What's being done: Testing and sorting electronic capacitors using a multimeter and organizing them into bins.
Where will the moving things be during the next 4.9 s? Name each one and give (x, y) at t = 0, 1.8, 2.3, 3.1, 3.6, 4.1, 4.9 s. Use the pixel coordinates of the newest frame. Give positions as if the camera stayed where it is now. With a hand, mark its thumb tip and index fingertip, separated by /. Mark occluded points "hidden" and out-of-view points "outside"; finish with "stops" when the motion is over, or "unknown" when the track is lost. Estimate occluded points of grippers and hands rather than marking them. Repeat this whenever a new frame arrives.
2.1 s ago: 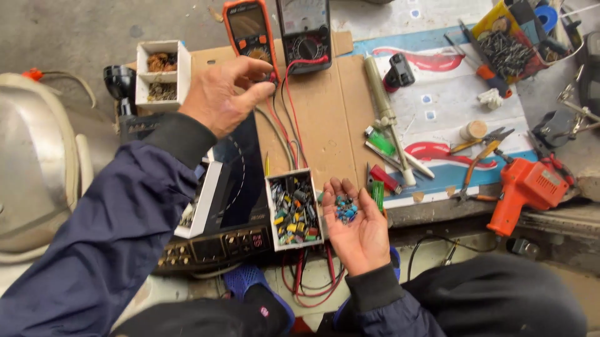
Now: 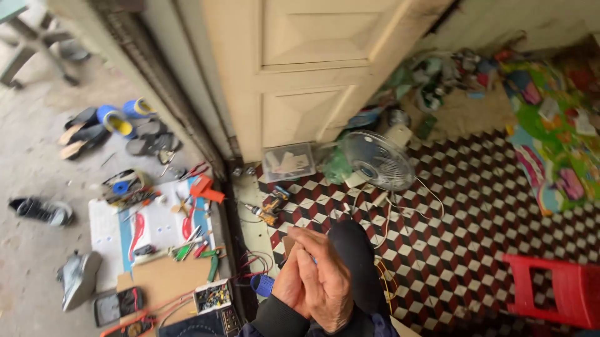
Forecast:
handful of small blue and black capacitors: (314, 259) (469, 162) (492, 125) (445, 121) (468, 91) (450, 148) (458, 143)
clear plastic bag of components: hidden hidden hidden hidden hidden (427, 77) (438, 70)
left hand: (299, 242)/(315, 242) (473, 147)/(481, 155) (496, 111)/(501, 118) (439, 108)/(442, 110) (458, 84)/(461, 82) (434, 147)/(444, 145) (441, 142)/(450, 134)
right hand: (301, 258)/(294, 237) (522, 269)/(498, 262) (558, 152)/(544, 149) (541, 100)/(533, 104) (463, 93)/(462, 89) (431, 80)/(430, 73) (446, 67)/(441, 66)

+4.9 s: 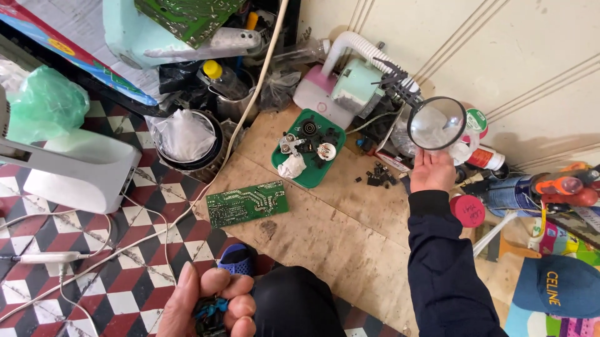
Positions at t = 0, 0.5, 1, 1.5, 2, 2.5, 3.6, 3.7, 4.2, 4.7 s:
handful of small blue and black capacitors: (211, 315) (212, 311) (226, 327) (326, 315) (344, 303) (395, 294) (375, 284) (374, 283) hidden hidden
clear plastic bag of components: (417, 140) (436, 161) (399, 260) (452, 293) (452, 293) (434, 272) (403, 267) (404, 269) (400, 268) (422, 280)
left hand: (181, 273)/(221, 276) (184, 266)/(227, 264) (203, 279)/(238, 278) (325, 280)/(344, 285) (345, 272)/(362, 275) (403, 267)/(417, 273) (385, 265)/(390, 268) (376, 265)/(379, 267) (365, 266)/(365, 262) (383, 281)/(380, 256)
right hand: (441, 148)/(438, 139) (459, 175)/(451, 165) (428, 273)/(423, 259) outside/(486, 322) (373, 296)/(371, 280) (453, 286)/(449, 279) (404, 281)/(413, 263) (404, 274)/(415, 268) (415, 287)/(417, 280) (444, 285)/(444, 282)

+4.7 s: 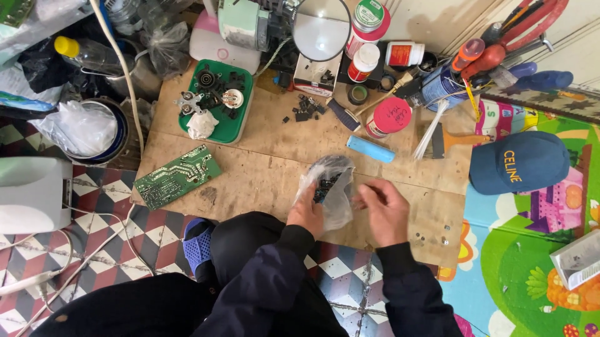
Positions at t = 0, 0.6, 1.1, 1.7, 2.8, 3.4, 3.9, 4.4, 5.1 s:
clear plastic bag of components: (327, 190) (335, 197) (330, 197) (251, 184) (248, 172) (237, 155) stops
white cardboard box with black components: (317, 73) (317, 73) (317, 73) (317, 73) (326, 133) (325, 144) stops
small crumpled white packet: hidden hidden hidden hidden hidden (331, 136) (358, 140) (487, 27) hidden
left hand: (316, 202)/(313, 180) (313, 185)/(306, 185) (294, 167)/(294, 175) (205, 160)/(222, 170) (228, 179)/(225, 173) (207, 210)/(181, 186) (221, 205)/(196, 180) (226, 201)/(199, 180) (230, 199)/(204, 176)
right hand: (363, 188)/(364, 184) (352, 183)/(362, 181) (360, 179)/(361, 174) (292, 166)/(290, 158) (341, 165)/(343, 184) (322, 160)/(319, 155) (370, 143)/(371, 139) (481, 38)/(497, 26) (452, 37)/(465, 28)

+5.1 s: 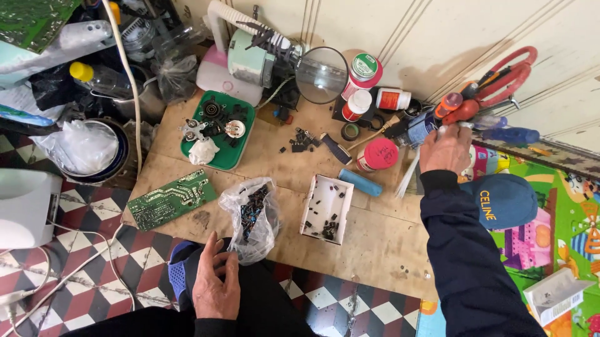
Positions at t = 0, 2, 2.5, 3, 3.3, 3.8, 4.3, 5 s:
clear plastic bag of components: (251, 218) outside hidden hidden hidden hidden hidden hidden
left hand: (236, 261)/(213, 236) outside unknown

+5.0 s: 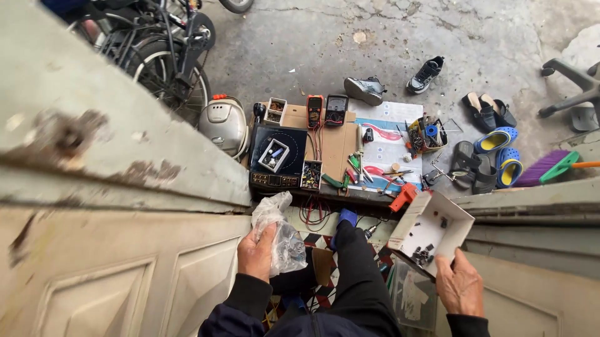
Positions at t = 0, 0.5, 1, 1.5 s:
clear plastic bag of components: (278, 234) (287, 185) (273, 142) (279, 86)
white cardboard box with black components: (430, 233) (412, 184) (347, 139) (316, 92)
left hand: (271, 228)/(274, 228) (277, 182)/(278, 181) (264, 139)/(264, 142) (272, 83)/(274, 83)
right hand: (442, 256)/(443, 270) (426, 198)/(431, 201) (358, 144)/(362, 145) (328, 100)/(328, 100)

